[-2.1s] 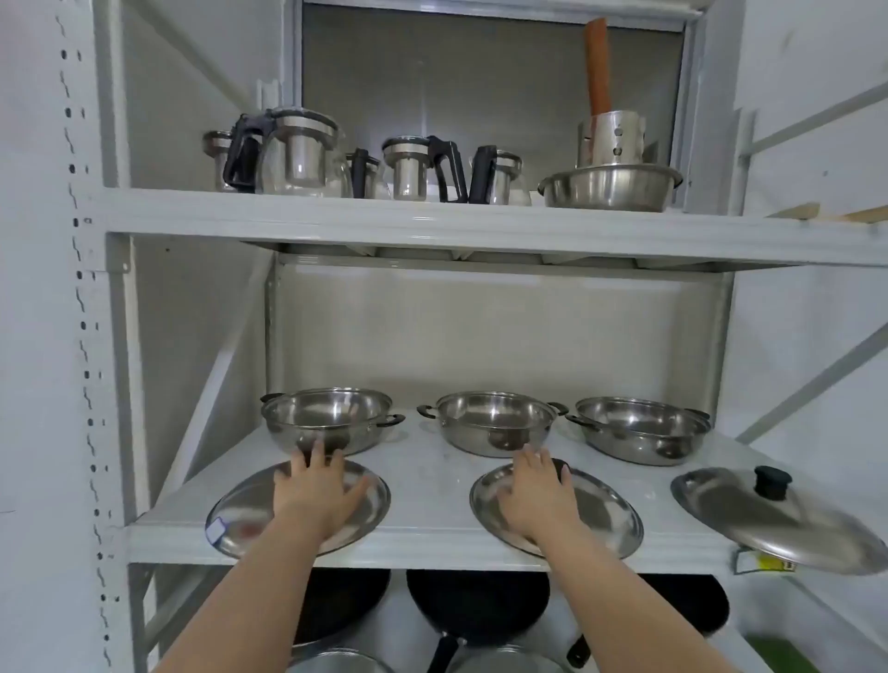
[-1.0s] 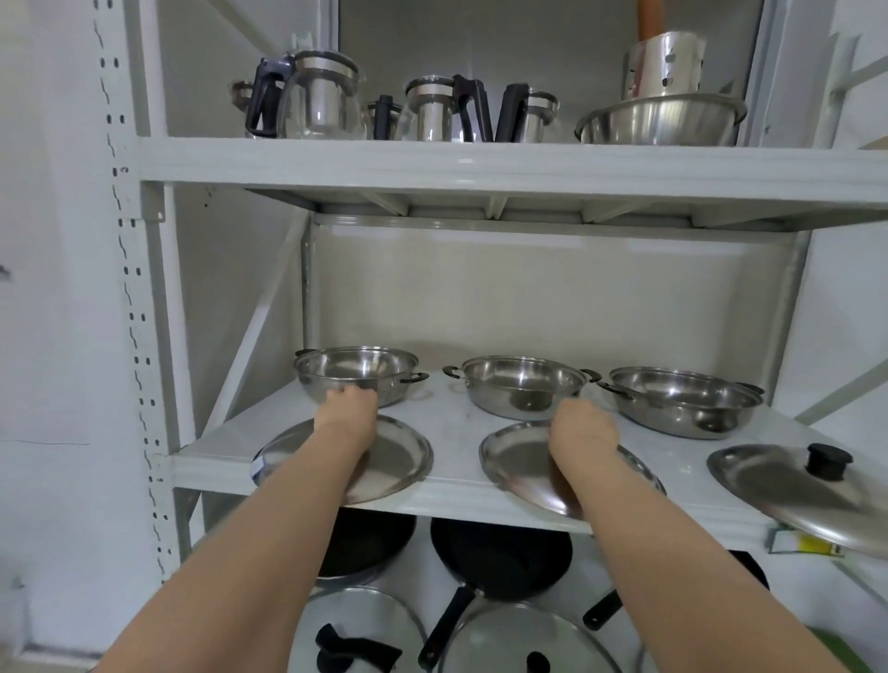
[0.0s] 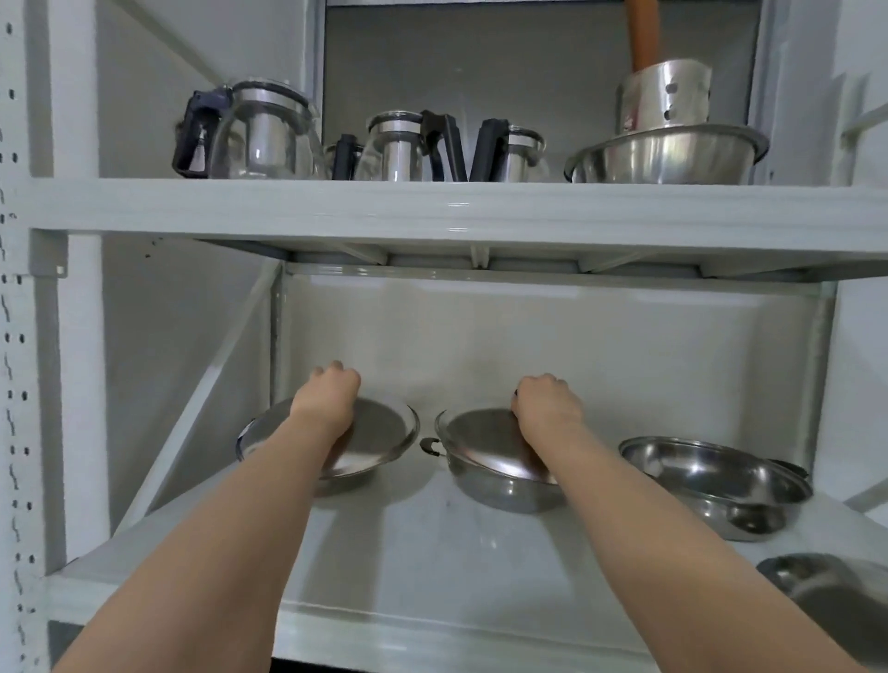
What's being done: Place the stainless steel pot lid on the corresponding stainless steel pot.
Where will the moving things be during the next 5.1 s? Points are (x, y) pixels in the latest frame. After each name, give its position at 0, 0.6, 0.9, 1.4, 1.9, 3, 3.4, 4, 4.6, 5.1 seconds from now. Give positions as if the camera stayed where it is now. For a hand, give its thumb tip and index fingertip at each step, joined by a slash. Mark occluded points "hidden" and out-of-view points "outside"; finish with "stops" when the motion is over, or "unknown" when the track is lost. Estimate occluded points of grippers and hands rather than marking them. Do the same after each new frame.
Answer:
steel lid with black knob and sticker: (329, 434) (331, 430) (322, 436) (326, 432) (325, 433) (344, 439) (345, 438) (363, 435) stops
steel lid with black knob: (835, 599) (835, 599) (835, 599) (835, 599) (835, 599) (835, 599) (835, 599) (835, 599) (835, 599) outside
left hand: (330, 395)/(340, 389) (330, 397)/(344, 393) (319, 404)/(331, 402) (321, 403)/(334, 402) (316, 405)/(331, 407) (340, 408)/(358, 410) (346, 407)/(360, 407) (487, 426)/(497, 412) (635, 473)/(629, 454) (633, 475)/(626, 464)
right hand: (531, 396)/(530, 389) (514, 405)/(517, 402) (517, 411)/(520, 407) (509, 410)/(517, 410) (511, 410)/(518, 412) (514, 411)/(518, 413) (504, 412)/(519, 412) (551, 418)/(559, 422) (727, 466)/(732, 465) (821, 511)/(806, 502)

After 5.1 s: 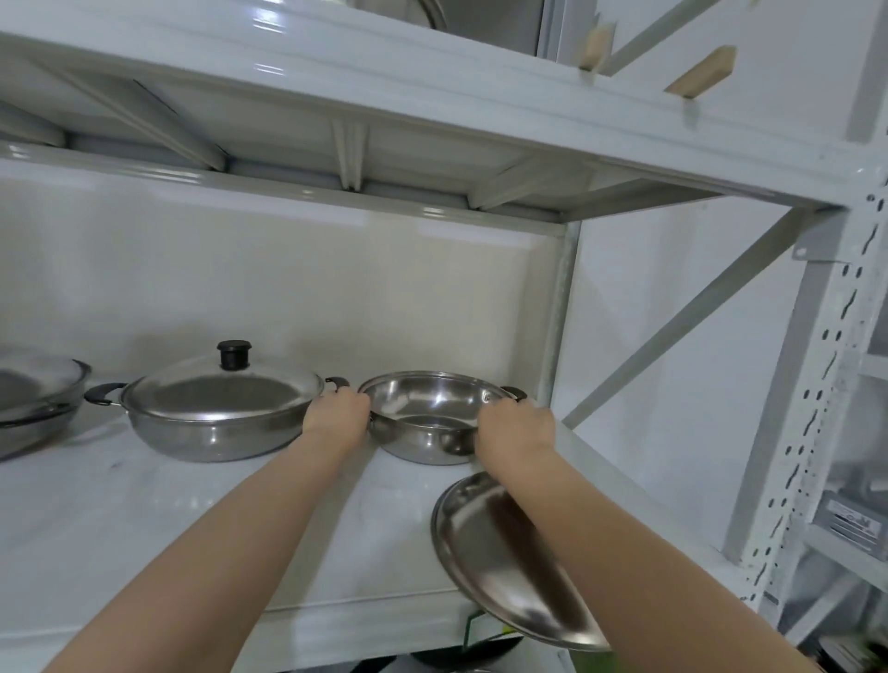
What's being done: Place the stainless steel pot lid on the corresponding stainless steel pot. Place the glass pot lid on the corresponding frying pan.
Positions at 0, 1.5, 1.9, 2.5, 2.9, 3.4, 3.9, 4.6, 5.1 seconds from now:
steel lid with black knob: (538, 558) (455, 402) (444, 397) (441, 403) (442, 403) (441, 400) (432, 390) stops
left hand: (348, 409)/(352, 398) (355, 413)/(342, 402) (362, 413)/(349, 397) (362, 416)/(347, 403) (364, 417)/(351, 399) (365, 414)/(344, 403) (303, 410)/(313, 414) outside outside
right hand: (498, 428)/(494, 421) (452, 344)/(453, 337) (435, 346)/(437, 343) (435, 354)/(437, 352) (434, 353)/(437, 352) (422, 350)/(442, 360) (331, 386)/(333, 384) outside outside

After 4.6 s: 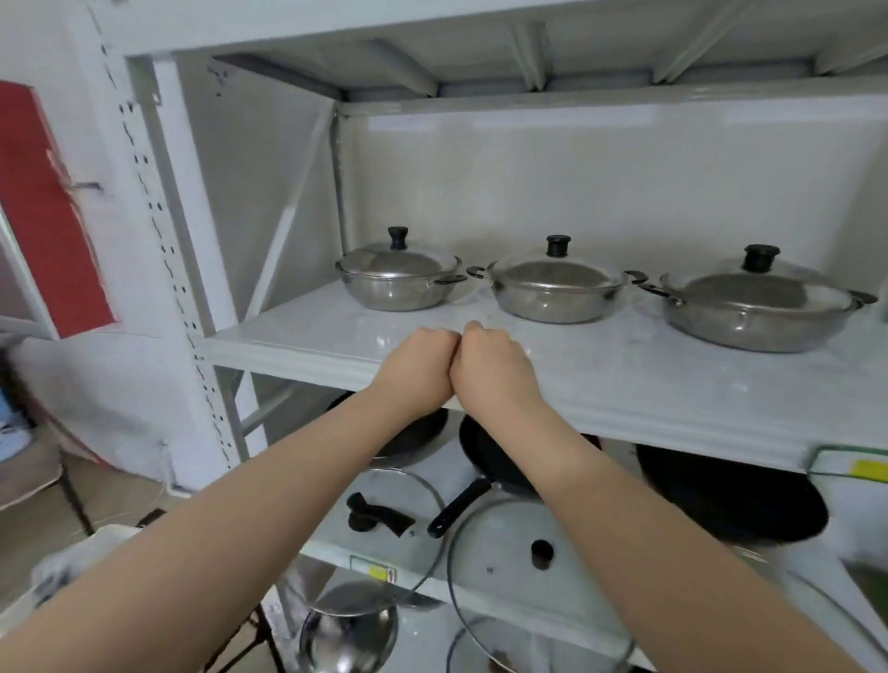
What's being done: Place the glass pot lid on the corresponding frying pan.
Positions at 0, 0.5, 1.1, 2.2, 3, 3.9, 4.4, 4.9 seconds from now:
glass lid with black handle: (368, 538) (368, 538) (360, 546) (337, 499) (383, 423) stops
left hand: (446, 360)/(452, 368) (333, 475)/(332, 486) (305, 479)/(301, 465) (283, 490)/(287, 477) (310, 474)/(310, 470) (312, 477)/(308, 472) (326, 468)/(316, 446) (405, 466)/(393, 442)
right hand: (476, 343)/(472, 343) (368, 475)/(372, 478) (371, 523)/(379, 502) (369, 465)/(357, 446) (391, 403)/(390, 397) (393, 395)/(389, 389) (382, 402)/(389, 395) (413, 445)/(420, 427)

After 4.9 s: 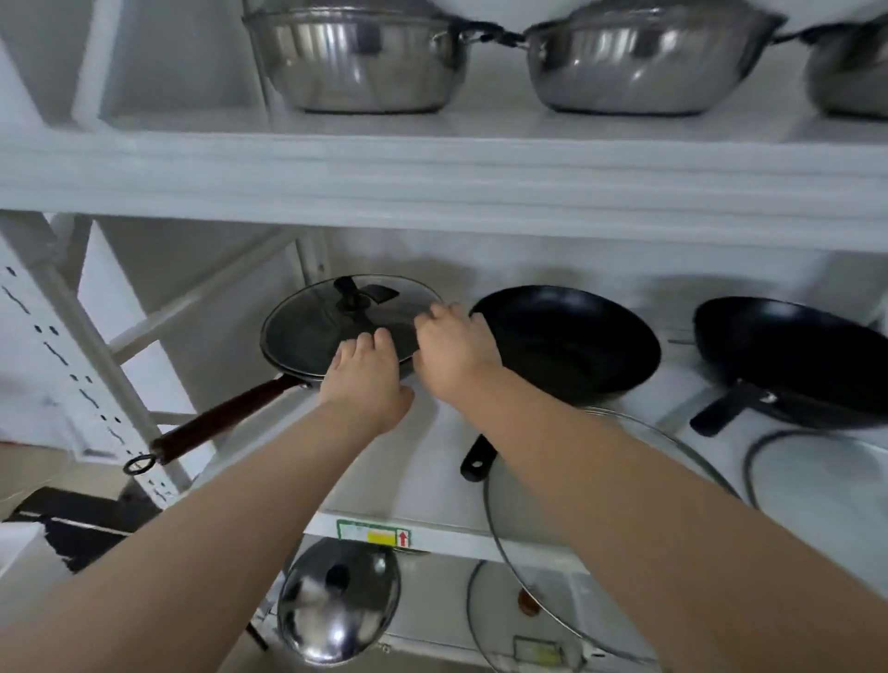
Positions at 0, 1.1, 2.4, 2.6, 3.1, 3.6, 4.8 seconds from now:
glass lid with brown knob: (610, 534) (617, 540) (583, 461) (555, 396) (567, 377) (558, 377) (553, 372)
left hand: (407, 383)/(383, 349) (496, 439)/(487, 423) (462, 481)/(446, 472) (483, 463)/(461, 478) (458, 451)/(452, 457) (455, 455)/(460, 454) (467, 421)/(455, 395)
right hand: (418, 349)/(423, 322) (614, 471)/(613, 457) (592, 360)/(605, 343) (561, 316)/(568, 326) (555, 317)/(565, 327) (537, 316)/(544, 319) (570, 350)/(591, 314)

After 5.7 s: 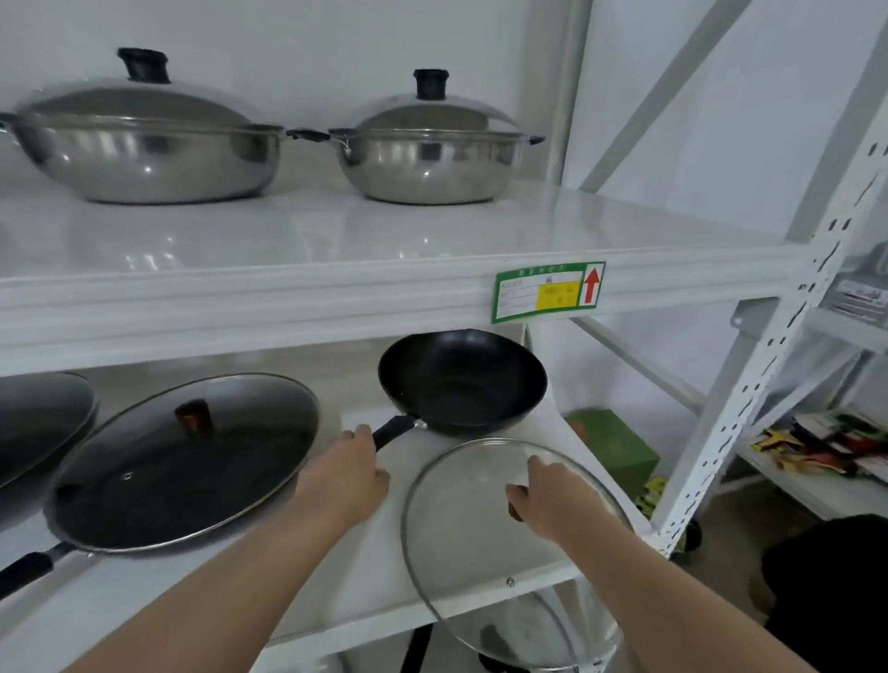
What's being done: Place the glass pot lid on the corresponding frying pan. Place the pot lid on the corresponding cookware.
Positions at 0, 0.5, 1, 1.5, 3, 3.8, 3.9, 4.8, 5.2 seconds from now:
glass lid with dark brown knob: (519, 552) (524, 534) (568, 574) (504, 446) (450, 397) (412, 399) (412, 399) (412, 399) hidden
left hand: (379, 464)/(366, 448) (370, 457)/(373, 437) (372, 496)/(382, 461) (372, 517)/(371, 492) (383, 521)/(368, 504) (219, 467)/(209, 491) (197, 469)/(185, 493) outside outside
right hand: (513, 474)/(536, 468) (507, 485)/(517, 485) (553, 486)/(567, 492) (493, 381)/(508, 391) (430, 372)/(451, 350) (276, 417)/(294, 405) (244, 426)/(264, 417) outside outside

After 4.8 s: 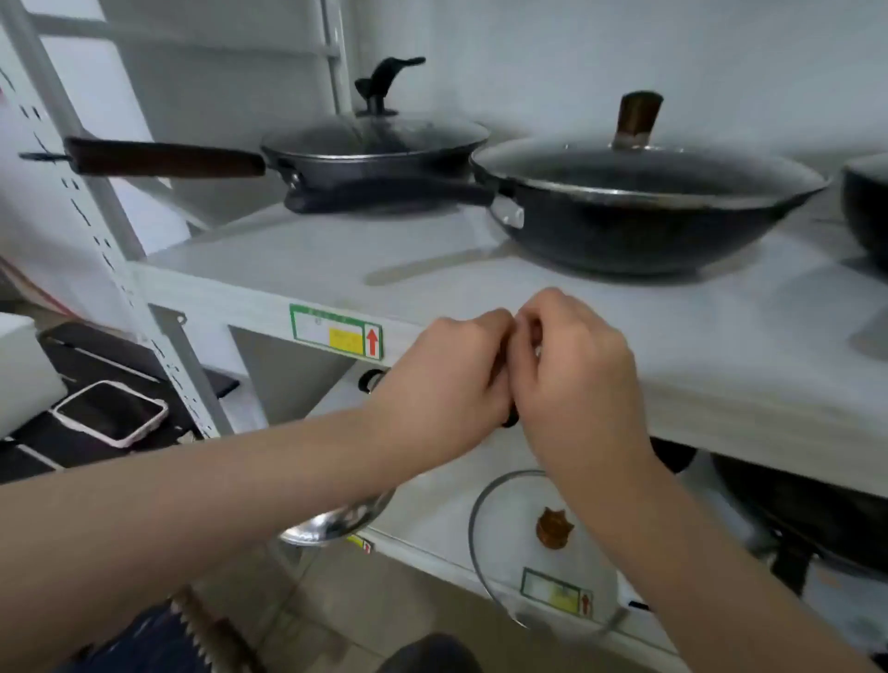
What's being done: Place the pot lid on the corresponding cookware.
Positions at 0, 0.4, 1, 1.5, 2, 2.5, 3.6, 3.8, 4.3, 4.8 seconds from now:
shiny steel lid with black knob: (333, 516) (333, 516) (333, 516) (328, 489) (324, 488) (303, 455) (434, 399) stops
glass lid with amber crown knob: (552, 552) (552, 552) (552, 552) (552, 552) (545, 552) (489, 520) (603, 424) stops
left hand: (511, 351)/(502, 362) (505, 378)/(502, 383) (442, 407)/(441, 418) (341, 443)/(329, 419) (324, 454)/(314, 444) (302, 407)/(290, 396) (436, 373)/(443, 356) stops
right hand: (525, 320)/(526, 336) (552, 310)/(539, 318) (548, 402)/(543, 410) (503, 504)/(516, 482) (544, 522)/(552, 517) (483, 457)/(508, 447) (600, 391)/(615, 389) stops

